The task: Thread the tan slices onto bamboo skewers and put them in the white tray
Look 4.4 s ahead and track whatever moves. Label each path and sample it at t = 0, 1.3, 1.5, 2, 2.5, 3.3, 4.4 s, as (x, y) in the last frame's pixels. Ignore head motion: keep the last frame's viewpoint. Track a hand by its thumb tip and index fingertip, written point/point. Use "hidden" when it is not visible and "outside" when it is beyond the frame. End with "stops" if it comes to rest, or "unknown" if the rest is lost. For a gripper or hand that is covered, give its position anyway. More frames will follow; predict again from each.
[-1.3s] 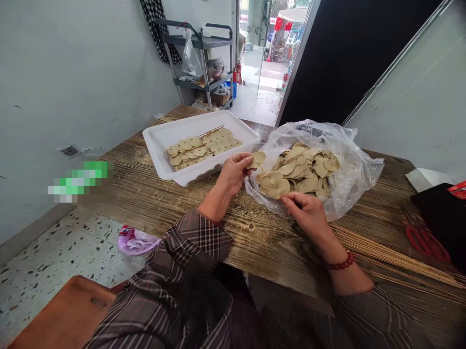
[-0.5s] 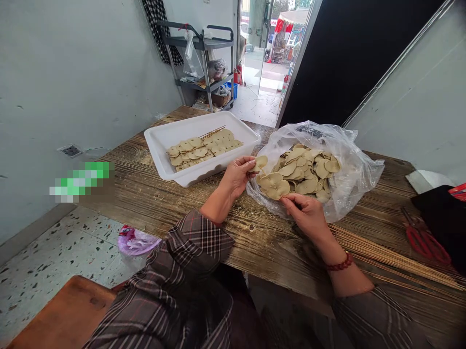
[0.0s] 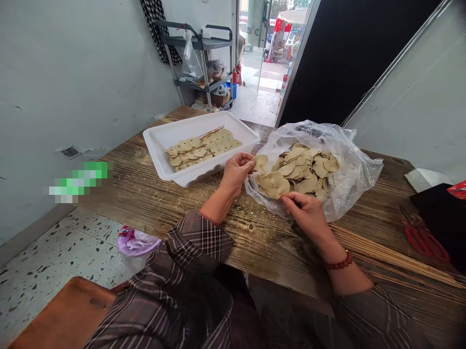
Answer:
bamboo skewer with tan slices: (275, 185) (273, 181) (275, 182) (305, 167) (299, 169) (274, 185) (273, 184)
round tan slice: (261, 163) (264, 164) (266, 166) (302, 148) (295, 149) (261, 173) (262, 171)
round tan slice: hidden hidden hidden hidden (263, 173) (251, 155) (255, 158)
left hand: (258, 162)/(254, 161) (267, 163)/(265, 166) (268, 163)/(266, 166) (266, 175)/(269, 173) (264, 175)/(262, 175) (251, 157)/(247, 153) (257, 159)/(251, 157)
right hand: (283, 199)/(280, 204) (282, 198)/(277, 200) (284, 196)/(279, 197) (310, 183)/(303, 181) (304, 185)/(297, 183) (283, 200)/(278, 201) (284, 199)/(278, 200)

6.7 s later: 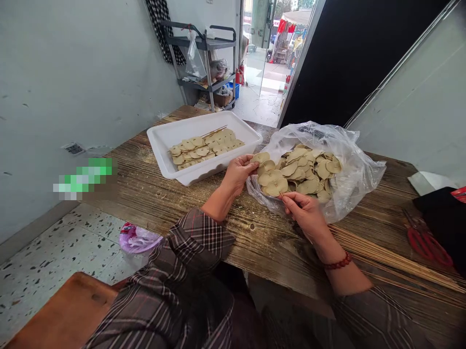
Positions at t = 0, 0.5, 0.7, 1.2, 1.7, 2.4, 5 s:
bamboo skewer with tan slices: (273, 182) (274, 180) (273, 180) (272, 180) (267, 179) (271, 174) (204, 139)
left hand: (264, 163)/(260, 160) (265, 163)/(261, 161) (264, 162)/(260, 163) (266, 160)/(270, 161) (263, 156)/(265, 158) (267, 159)/(270, 161) unknown
right hand: (282, 198)/(278, 198) (285, 196)/(279, 198) (284, 196)/(279, 198) (282, 198)/(276, 198) (280, 199)/(275, 200) (283, 196)/(277, 197) (192, 152)/(193, 156)

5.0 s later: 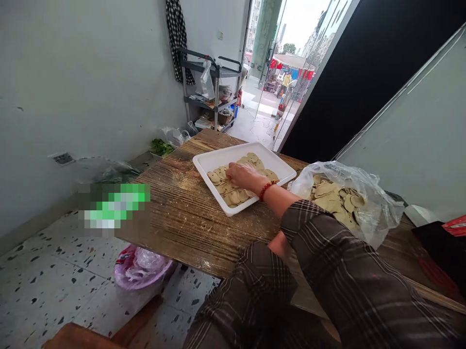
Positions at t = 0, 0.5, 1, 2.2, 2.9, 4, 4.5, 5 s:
right hand: (232, 178)/(231, 181) (223, 164)/(221, 166) (263, 159)/(257, 157) (403, 288)/(387, 272) (389, 288)/(378, 285) (371, 273)/(367, 278) unknown

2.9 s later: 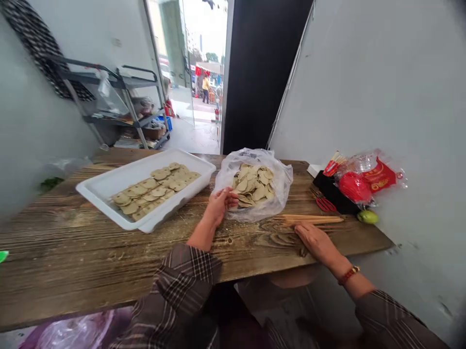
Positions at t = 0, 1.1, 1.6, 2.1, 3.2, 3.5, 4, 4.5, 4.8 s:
left hand: (230, 188)/(233, 190) (232, 188)/(234, 192) (232, 188)/(234, 192) (232, 189)/(234, 192) (239, 197)/(241, 195) (239, 201)/(243, 196) (232, 187)/(234, 186) (231, 194)/(232, 192) (232, 194)/(233, 195)
right hand: (300, 233)/(295, 234) (290, 228)/(290, 234) unknown

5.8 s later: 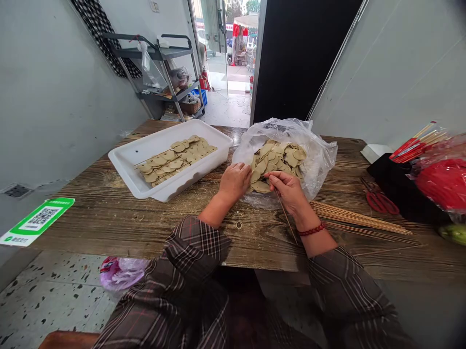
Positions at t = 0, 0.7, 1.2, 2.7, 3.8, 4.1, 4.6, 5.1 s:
thin bamboo skewer: (285, 212) (279, 205) (274, 203) (275, 199) (271, 196) stops
round tan slice: (256, 175) (248, 180) (246, 179) (249, 180) stops
round tan slice: hidden (243, 164) (246, 163) (247, 166) (247, 171) (249, 172) (251, 169) (255, 169)
left hand: (250, 174)/(250, 176) (245, 165)/(242, 157) (245, 163)/(242, 159) (251, 168)/(247, 166) (250, 166)/(243, 167) (253, 168)/(246, 169) (253, 169)/(248, 169) (253, 173)/(251, 172)
right hand: (269, 176)/(265, 176) (262, 182)/(257, 182) (260, 186)/(255, 185) stops

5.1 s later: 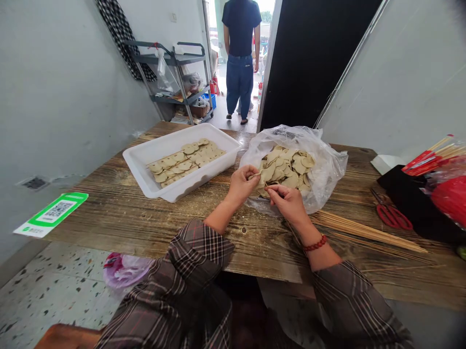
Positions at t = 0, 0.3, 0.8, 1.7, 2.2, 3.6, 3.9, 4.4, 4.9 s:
thin bamboo skewer: (278, 203) (280, 202) (277, 202) (290, 203) (288, 202) (286, 202) (287, 201) (287, 199) (282, 202)
round tan slice: (257, 185) (257, 185) (257, 185) (272, 171) (270, 171) (269, 171) (269, 172) (269, 171) (263, 175)
round tan slice: hidden hidden hidden hidden hidden hidden (255, 174) (246, 170) (246, 168)
left hand: (261, 178)/(259, 177) (268, 176)/(264, 173) (259, 166)/(256, 167) (252, 176)/(253, 175) (252, 178)/(253, 180) (254, 180)/(255, 182) (250, 175)/(253, 172) (248, 169)/(246, 170) (248, 167)/(245, 171)
right hand: (268, 191)/(264, 192) (270, 187)/(266, 189) (266, 191)/(262, 189) (282, 180)/(277, 179) (279, 181)/(274, 180) (278, 182)/(273, 181) (278, 183)/(273, 181) (278, 182)/(273, 180) (274, 187)/(268, 185)

